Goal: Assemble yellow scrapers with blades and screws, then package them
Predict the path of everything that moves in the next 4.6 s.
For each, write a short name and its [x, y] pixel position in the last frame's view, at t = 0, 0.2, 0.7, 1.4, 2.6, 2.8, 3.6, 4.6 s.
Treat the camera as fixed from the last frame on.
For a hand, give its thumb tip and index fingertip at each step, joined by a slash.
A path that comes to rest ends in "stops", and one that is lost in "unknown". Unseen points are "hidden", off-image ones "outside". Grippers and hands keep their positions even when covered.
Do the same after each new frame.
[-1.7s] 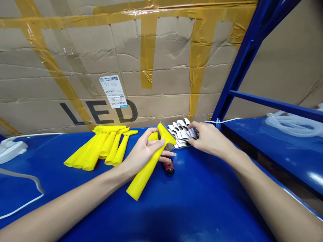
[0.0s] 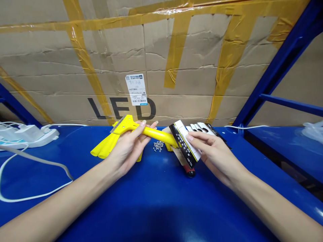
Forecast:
yellow scraper with blade: [147, 132] [150, 136] [145, 127] [164, 127] [152, 131] [139, 129] [71, 134] [77, 139]
black and white packaging card: [185, 143] [181, 142] [177, 147] [184, 137] [162, 99] [155, 104] [92, 117] [85, 133]
left hand: [146, 123]/[145, 123] [152, 127]/[151, 126] [146, 120]/[143, 118] [147, 119]/[149, 117] [146, 124]/[155, 125] [146, 131]/[149, 127] [67, 136]/[70, 140] [74, 144]/[87, 135]
right hand: [185, 135]/[182, 134] [184, 138]/[182, 135] [180, 143]/[177, 132] [183, 143]/[180, 131] [156, 98]/[156, 97] [154, 102]/[155, 103] [95, 115]/[95, 117] [93, 137]/[89, 133]

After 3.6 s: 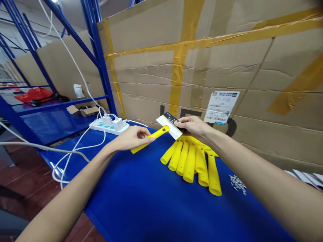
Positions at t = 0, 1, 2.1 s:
yellow scraper with blade: [154, 136] [147, 138] [144, 139]
black and white packaging card: [171, 125] [152, 134] [151, 132]
left hand: [157, 139]/[152, 142] [146, 143]/[155, 138] [149, 135]/[147, 134]
right hand: [174, 124]/[174, 125] [158, 140]/[154, 135] [160, 135]/[161, 136]

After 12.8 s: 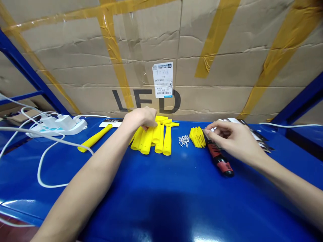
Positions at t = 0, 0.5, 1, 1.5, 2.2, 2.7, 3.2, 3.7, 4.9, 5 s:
yellow scraper handle: [144, 129] [146, 113] [178, 121] [191, 128] [182, 129] [183, 128] [184, 128] [185, 130] [190, 115] [191, 114]
left hand: [153, 128]/[154, 122] [154, 119]/[151, 114] [188, 128]/[190, 119] [202, 132]/[198, 124] [192, 132]/[189, 130] [195, 132]/[192, 130] [196, 131]/[192, 130] [197, 133]/[192, 131] [212, 124]/[204, 126] [213, 124]/[204, 125]
right hand: [206, 133]/[206, 134] [221, 132]/[219, 134] [218, 121]/[206, 121] [212, 130]/[207, 126] [221, 142]/[218, 137] [220, 139]/[215, 130] [220, 138]/[215, 130] [225, 136]/[217, 128] [222, 134]/[226, 122] [223, 131]/[222, 123]

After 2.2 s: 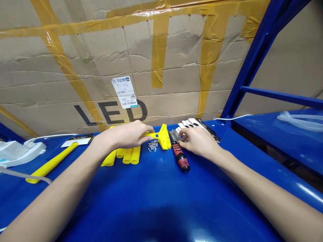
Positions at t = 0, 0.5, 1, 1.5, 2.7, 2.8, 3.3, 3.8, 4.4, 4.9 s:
yellow scraper handle: [145, 136] [143, 135] [143, 135] [144, 137] [145, 124] [145, 122] [147, 123] [143, 130] [147, 137] [148, 138]
metal scraper blade: hidden hidden hidden [175, 136] [166, 138] [168, 139] [172, 142] [174, 130] [171, 135] [173, 137]
left hand: [152, 137]/[153, 136] [152, 137]/[153, 136] [152, 137]/[153, 136] [153, 138]/[153, 137] [161, 129]/[158, 131] [161, 129]/[158, 130] [164, 133]/[162, 130] [152, 134]/[154, 130] [159, 141]/[160, 138] [160, 141]/[157, 143]
right hand: [181, 142]/[180, 138] [181, 139]/[178, 132] [181, 138]/[178, 131] [184, 136]/[178, 130] [168, 136]/[175, 125] [169, 134]/[172, 126] [168, 139]/[169, 135] [171, 132]/[175, 131] [167, 139]/[171, 131] [168, 138]/[169, 126]

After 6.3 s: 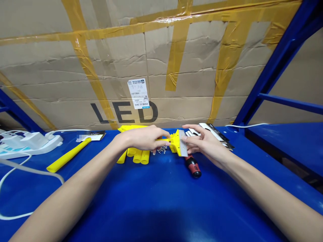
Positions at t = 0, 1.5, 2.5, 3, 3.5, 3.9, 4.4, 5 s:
yellow scraper handle: [159, 141] [146, 138] [150, 141] [152, 143] [153, 143] [155, 143] [158, 143] [158, 142]
metal scraper blade: [183, 143] [167, 139] [171, 143] [173, 145] [174, 146] [175, 147] [183, 144] [181, 145]
yellow plastic clamp plate: hidden [187, 131] [211, 124] [187, 132] [188, 136] [179, 143] [178, 143] [176, 144]
left hand: [171, 144]/[166, 148] [156, 141]/[155, 139] [161, 144]/[156, 144] [163, 146]/[155, 147] [163, 147]/[157, 147] [167, 147]/[160, 148] [171, 146]/[167, 147] [173, 143]/[159, 145]
right hand: [180, 137]/[181, 127] [192, 131]/[189, 124] [203, 130]/[208, 128] [188, 133]/[185, 125] [186, 136]/[189, 134] [177, 145]/[182, 141] [175, 146]/[178, 135] [174, 146]/[177, 140]

